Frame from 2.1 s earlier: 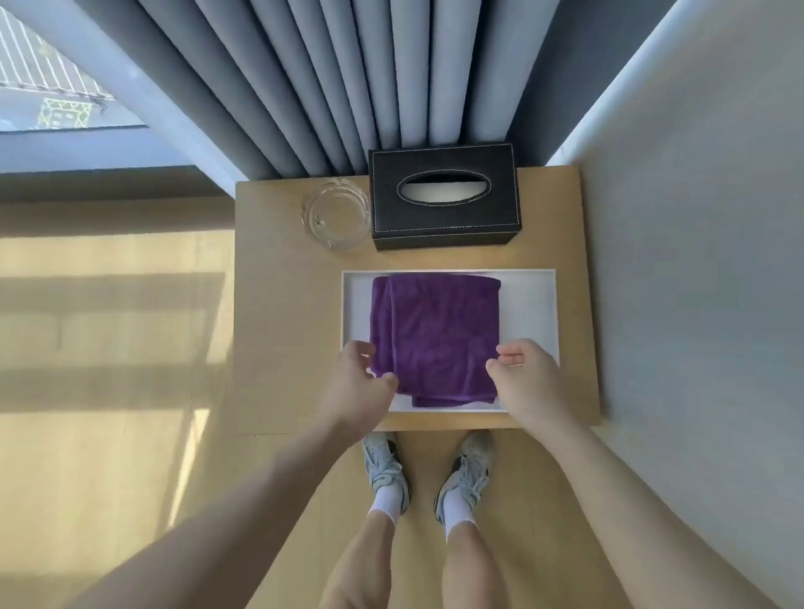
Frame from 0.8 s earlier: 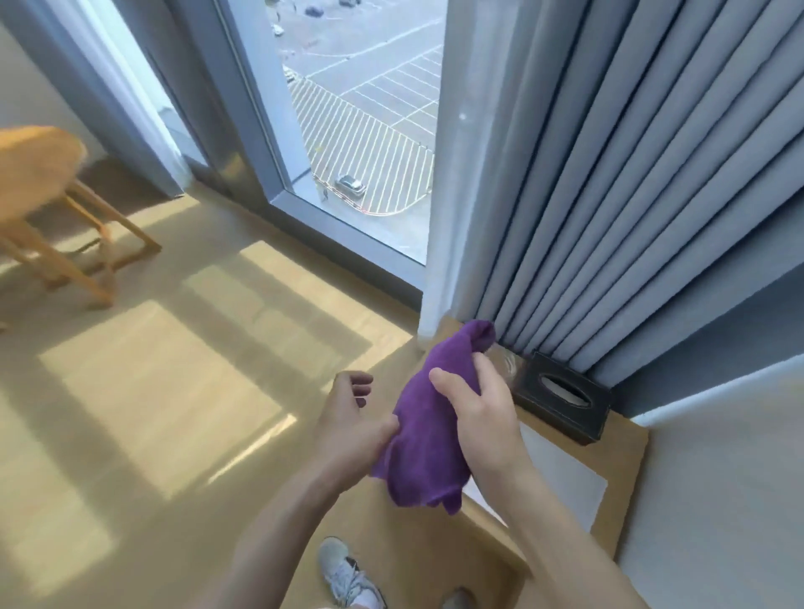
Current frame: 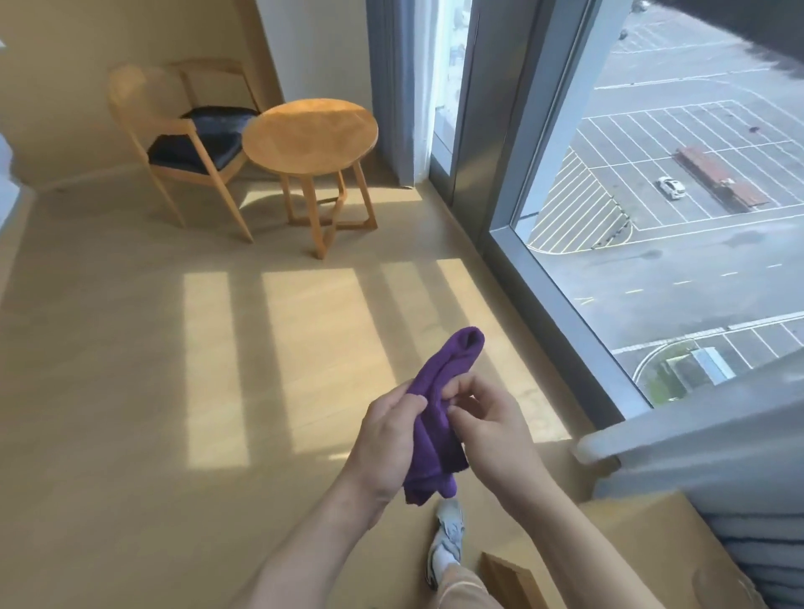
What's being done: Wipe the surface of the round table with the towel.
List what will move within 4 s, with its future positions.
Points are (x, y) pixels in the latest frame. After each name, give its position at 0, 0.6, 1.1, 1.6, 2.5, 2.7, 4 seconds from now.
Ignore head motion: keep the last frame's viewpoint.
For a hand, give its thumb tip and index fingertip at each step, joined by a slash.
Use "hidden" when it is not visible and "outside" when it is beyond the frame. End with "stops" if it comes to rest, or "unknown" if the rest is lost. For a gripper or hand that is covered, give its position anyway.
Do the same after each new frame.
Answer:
purple towel: (436, 417) (399, 213) (313, 151) (310, 105) (317, 52) (317, 55) (356, 116)
left hand: (418, 402)/(450, 413) (389, 210)/(391, 204) (301, 151)/(305, 148) (283, 111)/(294, 107) (283, 68)/(291, 51) (285, 69)/(293, 62) (325, 130)/(322, 124)
right hand: (459, 419)/(439, 406) (408, 202)/(400, 193) (309, 123)/(320, 136) (325, 93)/(328, 104) (333, 41)/(337, 44) (331, 48)/(331, 47) (343, 128)/(340, 128)

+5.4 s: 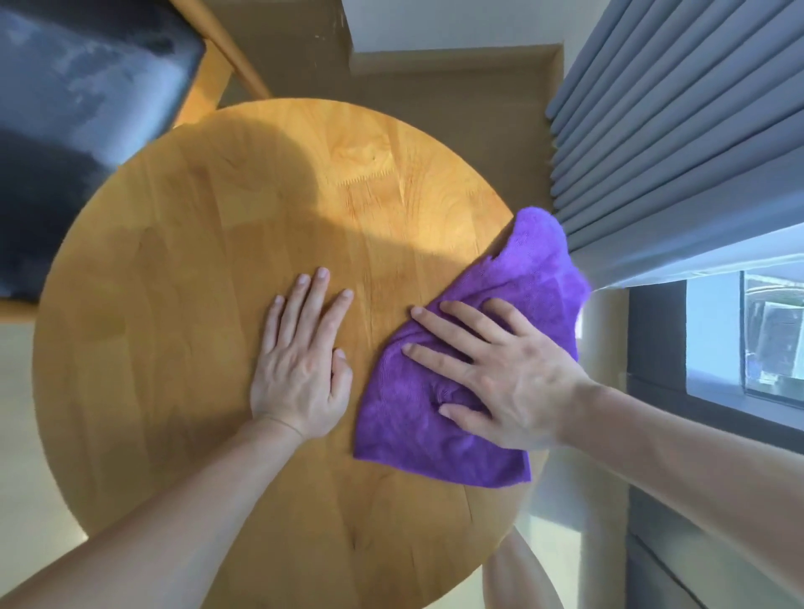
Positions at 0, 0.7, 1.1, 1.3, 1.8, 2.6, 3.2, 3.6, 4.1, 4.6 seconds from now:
purple towel: (475, 364) (480, 361) (469, 336) (457, 357) (460, 316) (469, 313) (423, 328) (410, 267) (439, 277) (394, 293)
left hand: (333, 351)/(339, 287) (331, 345)/(340, 288) (331, 349)/(339, 289) (331, 352)/(340, 292) (331, 352)/(340, 292) (328, 348)/(317, 289) (300, 342)/(268, 289) (293, 342)/(255, 292) (241, 314)/(213, 264) (240, 313)/(218, 263)
right hand: (448, 400)/(419, 340) (456, 433)/(397, 379) (392, 299)/(424, 233) (381, 337)/(371, 270) (387, 279)/(393, 206) (436, 307)/(365, 269) (364, 315)/(321, 253) (323, 226)/(315, 152) (371, 214)/(359, 135) (338, 263)/(290, 215)

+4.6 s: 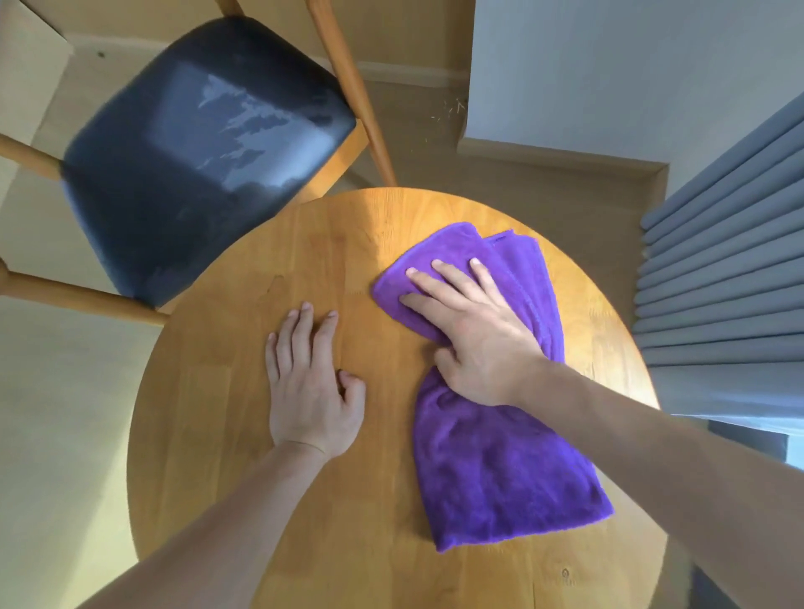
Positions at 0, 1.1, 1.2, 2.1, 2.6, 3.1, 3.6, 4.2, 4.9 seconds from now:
purple towel: (496, 392) (424, 334) (442, 348) (422, 308) (430, 356) (327, 355) (307, 326) (314, 326) (309, 367)
left hand: (340, 372)/(329, 318) (339, 374)/(327, 318) (340, 373)/(330, 319) (340, 376)/(332, 322) (284, 398)/(301, 338) (230, 395)/(225, 349) stops
right hand: (447, 349)/(410, 292) (374, 297)/(336, 257) (406, 317)/(357, 286) (367, 267)/(363, 211) (396, 326)/(344, 274) (256, 348)/(231, 288) (238, 291)/(243, 233) (245, 288)/(235, 232) (252, 350)/(229, 302)

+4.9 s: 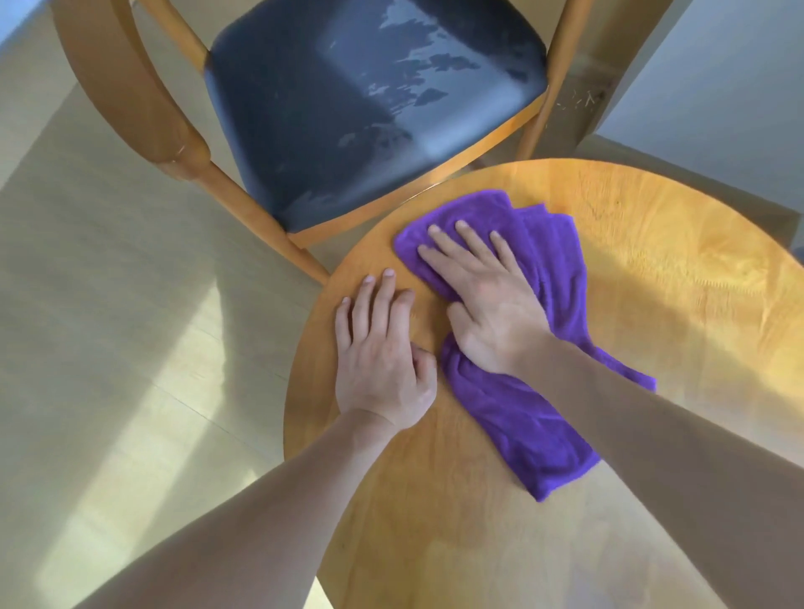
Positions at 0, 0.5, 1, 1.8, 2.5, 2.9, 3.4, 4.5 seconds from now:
purple towel: (518, 339) (530, 321) (548, 347) (503, 318) (488, 317) (486, 326) (474, 316) (502, 351)
left hand: (412, 345)/(406, 296) (412, 346)/(406, 297) (414, 348)/(407, 296) (411, 347)/(408, 297) (414, 352)/(404, 296) (412, 354)/(403, 297) (410, 354)/(401, 295) (398, 359)/(398, 313)
right hand: (461, 307)/(426, 249) (460, 253)/(467, 202) (483, 275)/(478, 227) (461, 262)/(474, 206) (450, 256)/(430, 201) (461, 292)/(446, 238) (437, 266)/(425, 210) (467, 305)/(443, 251)

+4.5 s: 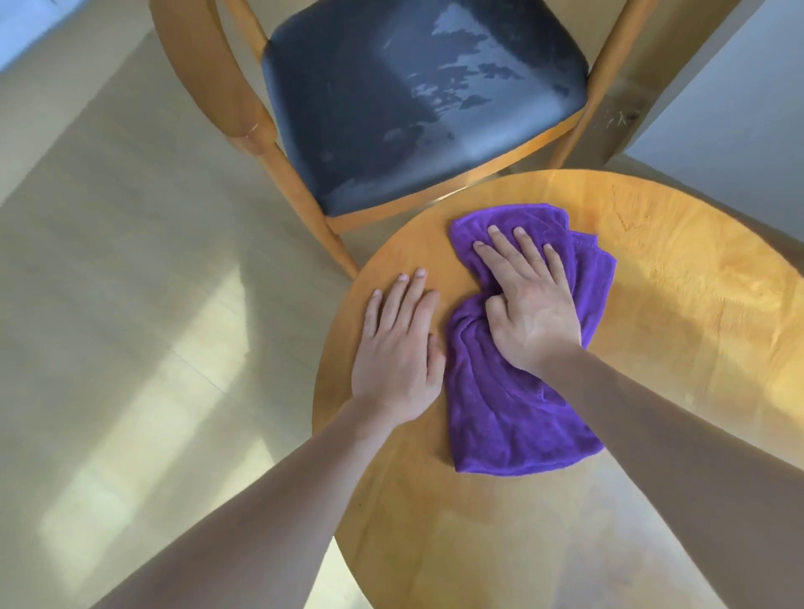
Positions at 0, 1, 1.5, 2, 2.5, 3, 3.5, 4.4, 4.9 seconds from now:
purple towel: (525, 342) (492, 395) (493, 335) (530, 374) (478, 353) (490, 338) (506, 378) (476, 356) (497, 381)
left hand: (428, 339)/(430, 297) (397, 415)/(386, 361) (399, 415)/(383, 358) (392, 412)/(363, 355) stops
right hand: (497, 295)/(479, 244) (445, 377)/(396, 339) (424, 298)/(390, 245) (485, 351)/(422, 312) (415, 330)/(383, 277) (431, 305)/(403, 252) (451, 367)/(397, 325) (409, 329)/(367, 290) (449, 368)/(399, 324)

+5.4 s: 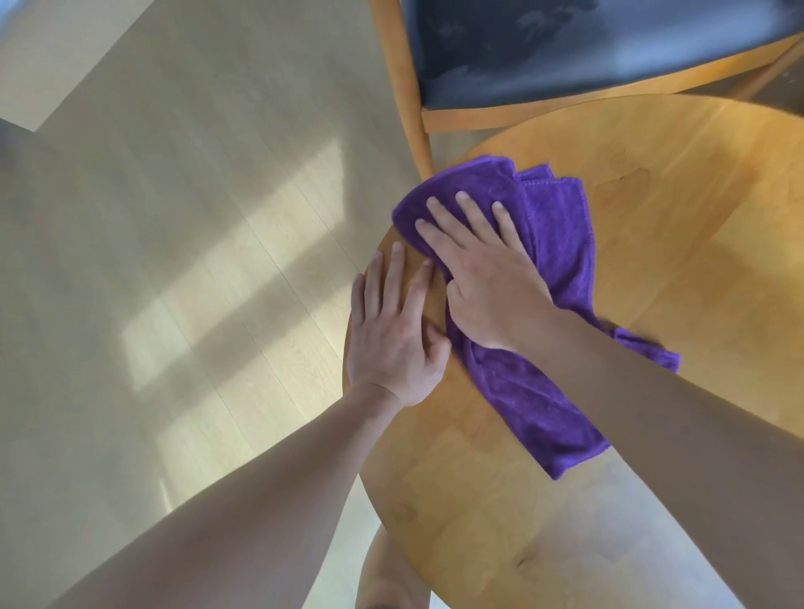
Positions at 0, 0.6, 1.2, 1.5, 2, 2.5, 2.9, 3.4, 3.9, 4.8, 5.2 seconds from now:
purple towel: (525, 311) (543, 298) (564, 323) (526, 302) (538, 302) (534, 328) (524, 282) (542, 323) (512, 308) (450, 411) (460, 419)
left hand: (428, 325)/(418, 263) (434, 322)/(422, 259) (432, 323)/(422, 259) (431, 325)/(421, 262) (432, 324)/(421, 259) (428, 324)/(420, 266) (430, 324)/(420, 260) (425, 323)/(421, 258) (424, 322)/(415, 257) (436, 229)/(495, 206) (476, 244)/(530, 214)
right hand: (454, 270)/(425, 222) (475, 242)/(466, 179) (505, 272)/(482, 208) (453, 251)/(431, 198) (475, 246)/(452, 186) (490, 300)/(445, 247) (473, 234)/(473, 168) (502, 269)/(476, 217) (477, 264)/(471, 205) (393, 398)/(386, 333) (395, 356)/(434, 311)

